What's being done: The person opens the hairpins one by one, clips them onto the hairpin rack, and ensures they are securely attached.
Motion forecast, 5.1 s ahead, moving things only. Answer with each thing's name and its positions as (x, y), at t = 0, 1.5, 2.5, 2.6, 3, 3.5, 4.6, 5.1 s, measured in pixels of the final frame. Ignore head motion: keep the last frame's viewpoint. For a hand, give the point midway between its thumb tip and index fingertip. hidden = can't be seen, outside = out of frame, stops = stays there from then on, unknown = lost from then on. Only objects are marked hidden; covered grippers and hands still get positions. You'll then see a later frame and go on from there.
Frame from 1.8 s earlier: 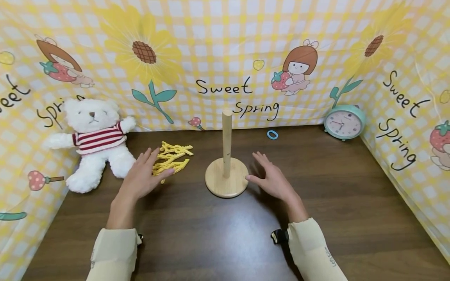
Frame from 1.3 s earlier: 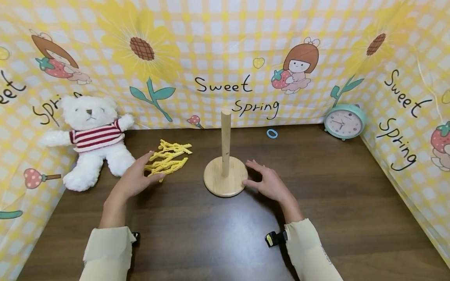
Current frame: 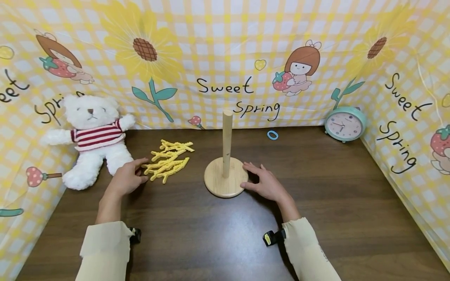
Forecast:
yellow hair clip: (162, 162) (168, 155) (195, 156) (197, 157) (208, 159) (222, 159) stops
left hand: (143, 167) (146, 158) (174, 154) (176, 155) (188, 158) (200, 157) stops

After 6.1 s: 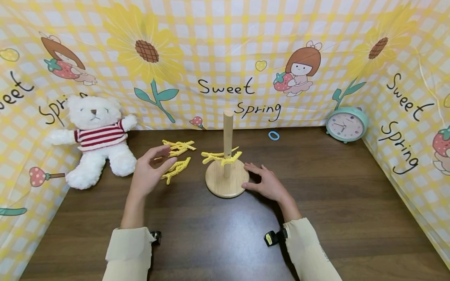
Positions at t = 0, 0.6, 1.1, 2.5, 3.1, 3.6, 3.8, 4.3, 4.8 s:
yellow hair clip: (176, 165) (176, 165) (176, 165) (168, 164) (168, 153) (182, 145) (186, 144) (203, 146) (215, 148)
left hand: (166, 153) (151, 160) (151, 168) (151, 169) (150, 154) (159, 147) (163, 147) (182, 148) (195, 150)

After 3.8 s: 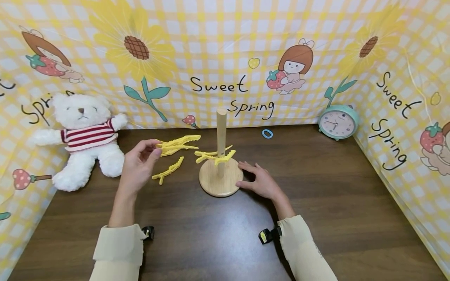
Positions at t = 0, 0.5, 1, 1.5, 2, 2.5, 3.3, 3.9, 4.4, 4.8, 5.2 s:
yellow hair clip: (179, 143) (196, 145) (209, 147) (216, 150) (219, 151) stops
left hand: (155, 146) (174, 148) (188, 149) (195, 151) (197, 152) (198, 151) (189, 149) (163, 154) (158, 168) (156, 173) (157, 175)

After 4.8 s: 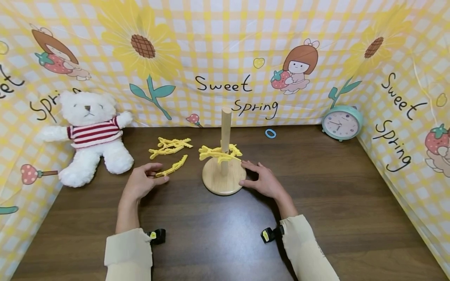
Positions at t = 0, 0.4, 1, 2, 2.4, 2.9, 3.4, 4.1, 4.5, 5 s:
yellow hair clip: (173, 168) (173, 168) (174, 162) (183, 142) (194, 143) (205, 145) (219, 146) stops
left hand: (160, 171) (161, 173) (156, 162) (159, 146) (166, 144) (180, 144) (196, 144) (201, 144) stops

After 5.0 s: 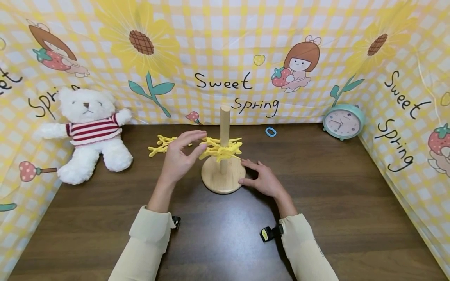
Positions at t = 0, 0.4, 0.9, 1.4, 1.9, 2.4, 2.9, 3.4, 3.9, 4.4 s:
yellow hair clip: (157, 149) (157, 149) (157, 149) (157, 149) (157, 149) (157, 149) (169, 148) (171, 148) (181, 142) (175, 134)
left hand: (199, 141) (194, 142) (171, 142) (152, 141) (149, 144) (149, 147) (150, 150) (153, 148) (161, 144) (153, 136)

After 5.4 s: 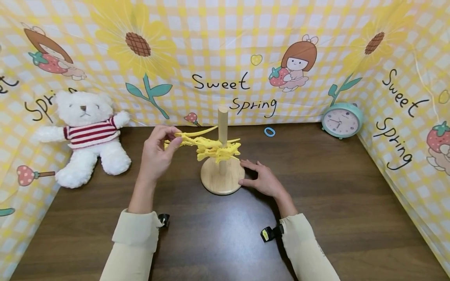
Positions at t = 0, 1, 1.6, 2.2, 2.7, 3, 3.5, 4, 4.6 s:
yellow hair clip: (196, 137) (218, 143) stops
left hand: (175, 136) (194, 140) (198, 140) (199, 137) (189, 134) (170, 132) (153, 131) (155, 138) (159, 145)

